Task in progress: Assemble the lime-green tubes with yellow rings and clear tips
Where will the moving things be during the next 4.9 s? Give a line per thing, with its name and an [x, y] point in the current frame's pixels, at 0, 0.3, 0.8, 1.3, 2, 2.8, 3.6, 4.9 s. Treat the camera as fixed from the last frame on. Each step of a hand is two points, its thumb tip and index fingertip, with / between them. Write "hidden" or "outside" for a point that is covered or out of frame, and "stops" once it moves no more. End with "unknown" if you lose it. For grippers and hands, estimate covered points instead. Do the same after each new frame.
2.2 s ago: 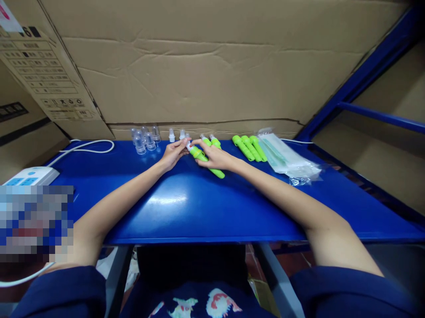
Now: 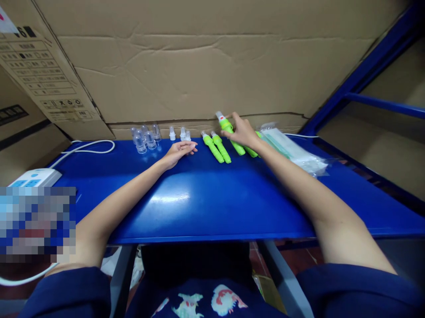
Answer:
lime-green tube: [232, 136] [232, 145] [230, 150] stops
lime-green tube: [250, 150] [250, 150] [250, 150] [250, 150] [247, 146] [239, 147] [239, 147] hidden
clear tip with white base: [220, 117] [221, 127] [221, 135] stops
clear tip with white base: [187, 136] [187, 136] [187, 136] [187, 136] [187, 136] [190, 142] [191, 148] [178, 136]
left hand: [195, 146]/[197, 145] [195, 145]/[197, 145] [195, 142]/[197, 146] [194, 142]/[197, 146] [193, 149]/[193, 140] [192, 153]/[195, 146] [193, 152]/[196, 146] [173, 130]/[182, 133]
right hand: [222, 133]/[225, 120] [223, 140]/[227, 130] [222, 144]/[227, 136] [221, 143]/[226, 137] [242, 128]/[243, 128] [229, 142]/[232, 135] [228, 143]/[232, 137] [206, 130]/[214, 111]

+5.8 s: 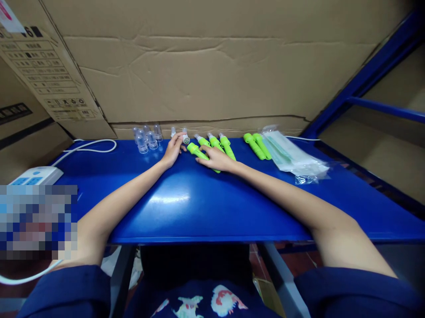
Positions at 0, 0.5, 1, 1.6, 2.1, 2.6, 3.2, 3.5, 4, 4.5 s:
clear tip with white base: [185, 139] [186, 137] [186, 136] [186, 137] [186, 137] [185, 137] [187, 137] [187, 138] [188, 136] [205, 124]
left hand: [183, 135]/[187, 135] [189, 140]/[183, 128] [190, 139]/[184, 130] [190, 140]/[184, 130] [191, 140]/[184, 131] [190, 140]/[184, 131] [189, 137]/[188, 133] [188, 137]/[189, 133] [185, 137]/[187, 125] [196, 143]/[200, 122]
right hand: [196, 159]/[198, 154] [198, 159]/[199, 152] [197, 157]/[200, 152] [197, 157]/[200, 151] [197, 157]/[199, 151] [197, 157]/[199, 150] [197, 156]/[199, 148] [198, 156]/[200, 147] [200, 156]/[195, 134] [198, 153]/[211, 126]

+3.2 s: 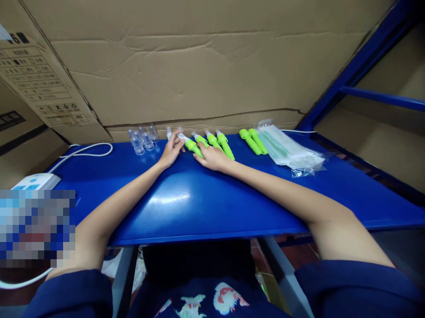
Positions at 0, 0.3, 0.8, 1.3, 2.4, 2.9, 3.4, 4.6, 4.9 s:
lime-green tube: [199, 153] [198, 153] [201, 154] [200, 150] [200, 151] [202, 148] [204, 146] [202, 143] [210, 133]
clear tip with white base: [183, 137] [183, 137] [184, 135] [199, 123] [199, 125] [201, 139] [207, 146] [204, 147] [212, 105]
left hand: [184, 137]/[184, 133] [184, 137]/[184, 133] [180, 137]/[182, 124] [191, 142]/[193, 122] [195, 146]/[198, 125] [201, 154]/[198, 128] [201, 155]/[209, 140] [202, 153]/[205, 138] [194, 144]/[189, 125]
right hand: [194, 155]/[196, 147] [194, 155]/[196, 146] [197, 155]/[191, 134] [194, 152]/[205, 125] [195, 154]/[204, 127] [194, 156]/[194, 134] [198, 150]/[191, 143] [201, 148]/[191, 138] [203, 133]/[215, 105]

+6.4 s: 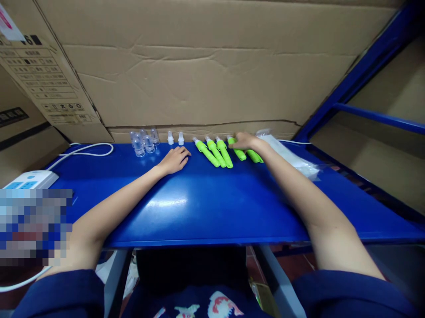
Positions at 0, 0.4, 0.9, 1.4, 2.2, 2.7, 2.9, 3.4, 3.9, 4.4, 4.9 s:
lime-green tube: [252, 155] [252, 155] [252, 155] [249, 150] [242, 153] stops
clear plastic dome cap: [149, 145] [149, 145] [149, 145] [149, 145] [149, 145] [149, 145] [149, 145] [151, 143] [166, 144] [179, 149] [182, 149]
left hand: [188, 158]/[191, 156] [188, 158]/[191, 156] [188, 158]/[191, 156] [188, 158]/[191, 156] [188, 158]/[191, 156] [182, 152]/[181, 149] [172, 147]/[170, 139] [171, 148]/[170, 145] [176, 151]/[179, 151] [178, 152]/[183, 145] [181, 153]/[185, 144]
right hand: [228, 147]/[233, 143] [223, 150]/[226, 143] [229, 140]/[232, 137] [241, 141]/[246, 137] [233, 146]/[237, 141] stops

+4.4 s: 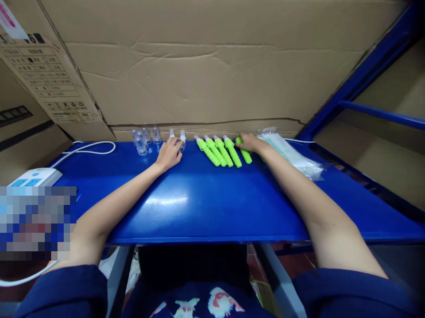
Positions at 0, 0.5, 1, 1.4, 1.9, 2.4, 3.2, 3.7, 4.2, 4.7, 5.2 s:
lime-green tube: [244, 151] [244, 151] [243, 142] [224, 138] [209, 150] [208, 151] [210, 150] [208, 152] [207, 152] [206, 153] [219, 139]
clear plastic dome cap: [181, 148] [184, 147] [186, 143] [187, 144] [189, 147] [188, 149] [188, 144] [189, 147] [187, 148] [187, 149] [180, 139]
left hand: [179, 151]/[185, 143] [183, 152]/[187, 143] [185, 148]/[186, 139] [187, 148]/[186, 139] [191, 152]/[190, 140] [192, 153]/[192, 142] [190, 150]/[187, 140] [191, 153]/[189, 142] [191, 153]/[191, 142] [190, 153]/[191, 144] [183, 141]/[179, 137]
right hand: [234, 145]/[238, 140] [234, 145]/[238, 140] [231, 137]/[239, 129] [217, 134]/[215, 123] [203, 147]/[199, 141] [201, 150]/[200, 143] [203, 148]/[199, 140] [201, 150]/[199, 140] [200, 151]/[197, 143] [200, 152]/[198, 144] [212, 137]/[207, 126]

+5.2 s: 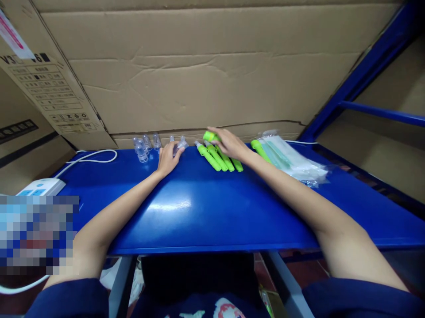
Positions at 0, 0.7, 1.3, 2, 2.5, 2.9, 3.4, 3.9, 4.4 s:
lime-green tube: [218, 144] [226, 141] [223, 144] [221, 147] [215, 152] [210, 156] stops
clear tip with white base: [172, 139] [172, 139] [172, 139] [173, 141] [178, 148] [192, 147] stops
clear plastic dome cap: [181, 146] [160, 146] [156, 143] stops
left hand: [183, 147]/[180, 143] [162, 143]/[160, 142] [165, 146]/[163, 136] [177, 148]/[177, 141] [181, 150]/[180, 145] [189, 149]/[191, 143] [189, 155]/[193, 143] stops
right hand: [212, 142]/[207, 131] [220, 137]/[214, 126] [217, 140]/[211, 130] [214, 144]/[207, 136] [210, 150]/[203, 141] [203, 155]/[198, 143] [202, 155]/[198, 144] [201, 156]/[196, 145] [201, 157]/[201, 151]

